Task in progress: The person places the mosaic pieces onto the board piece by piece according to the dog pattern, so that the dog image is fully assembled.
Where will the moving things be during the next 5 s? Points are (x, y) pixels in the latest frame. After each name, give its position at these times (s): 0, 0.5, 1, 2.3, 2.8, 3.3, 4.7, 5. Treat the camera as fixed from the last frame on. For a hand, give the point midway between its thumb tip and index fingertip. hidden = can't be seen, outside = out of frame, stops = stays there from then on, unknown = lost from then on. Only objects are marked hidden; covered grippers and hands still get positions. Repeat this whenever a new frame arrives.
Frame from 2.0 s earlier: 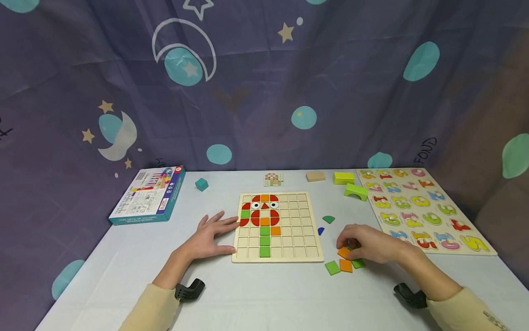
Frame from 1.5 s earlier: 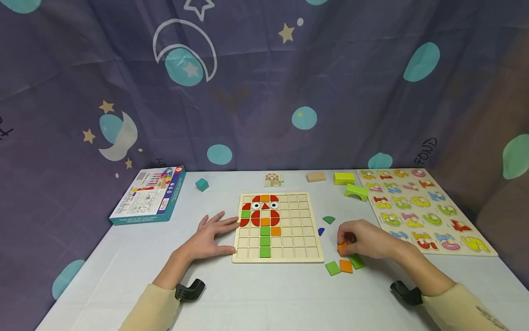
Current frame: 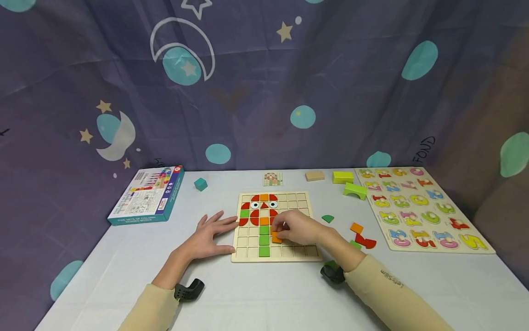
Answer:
orange square tile: (344, 264) (344, 264) (344, 264) (344, 264) (344, 257) (333, 241) (285, 230) (286, 230)
right hand: (283, 236) (279, 240) (290, 232) (347, 266) (347, 260) (339, 239) (291, 229) (292, 229)

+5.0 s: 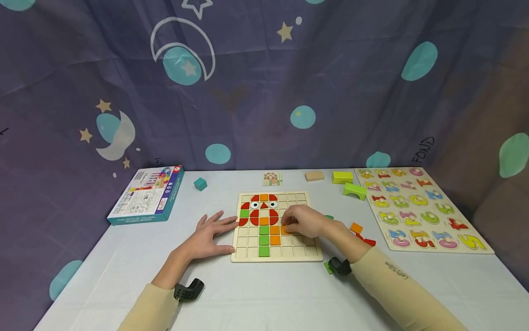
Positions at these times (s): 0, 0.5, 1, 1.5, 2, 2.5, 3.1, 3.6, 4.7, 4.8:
orange square tile: (356, 228) (356, 228) (356, 228) (355, 227) (355, 227) (334, 219) (294, 230) (286, 239) stops
right hand: (292, 229) (316, 221) (351, 223) (361, 230) (360, 228) (340, 218) (300, 227) (292, 237) (326, 224) (335, 224)

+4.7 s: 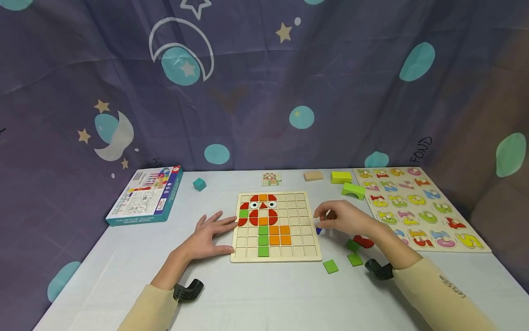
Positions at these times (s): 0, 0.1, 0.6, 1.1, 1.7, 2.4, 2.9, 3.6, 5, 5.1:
red quarter-circle tile: (358, 239) (358, 239) (358, 239) (358, 239) (347, 227) (303, 208) (286, 203) (282, 204) stops
right hand: (325, 224) (334, 224) (362, 234) (363, 241) (352, 225) (309, 206) (291, 200) (286, 204) (341, 223) (344, 226)

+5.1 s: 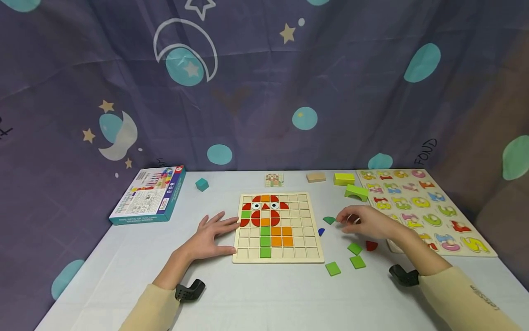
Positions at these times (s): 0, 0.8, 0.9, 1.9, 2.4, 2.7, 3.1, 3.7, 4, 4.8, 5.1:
light green square tile: (355, 248) (355, 248) (354, 247) (349, 246) (336, 241) stops
dark green quarter-circle tile: (329, 220) (329, 220) (329, 220) (329, 220) (329, 220) (329, 220) (328, 219) (328, 219) (323, 222) (298, 231) (297, 231)
right hand: (347, 228) (358, 248) (359, 250) (353, 247) (342, 241) (341, 240) (336, 222) (335, 222) (329, 220) (303, 229) (304, 230)

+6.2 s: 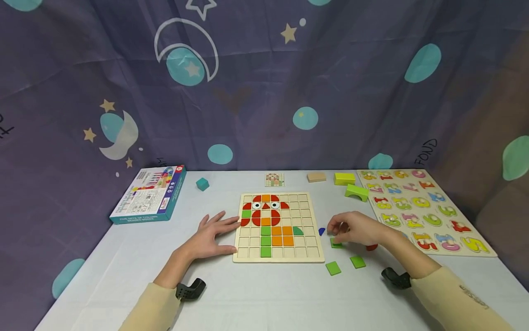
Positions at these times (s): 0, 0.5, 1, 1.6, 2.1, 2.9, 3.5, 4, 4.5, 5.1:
light green square tile: (336, 243) (336, 242) (322, 238) (300, 238) stops
light green square tile: (333, 268) (333, 268) (333, 268) (333, 268) (333, 268) (333, 268) (332, 267) (334, 268) (317, 256) (301, 250)
right hand: (338, 240) (341, 245) (328, 237) (307, 237) (305, 239) (332, 247) (337, 269) (337, 270) (321, 255) (307, 250)

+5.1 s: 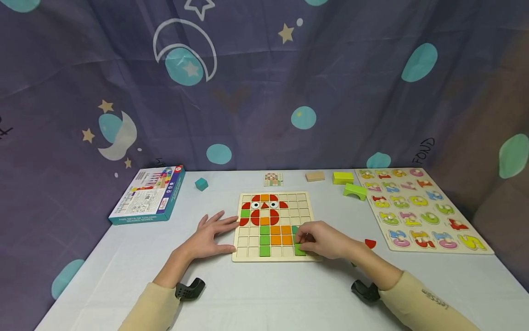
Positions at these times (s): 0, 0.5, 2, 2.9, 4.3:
light green square tile: hidden hidden (355, 260) (335, 245) (284, 213)
right hand: (305, 249) (306, 251) (358, 258) (340, 244) (291, 210)

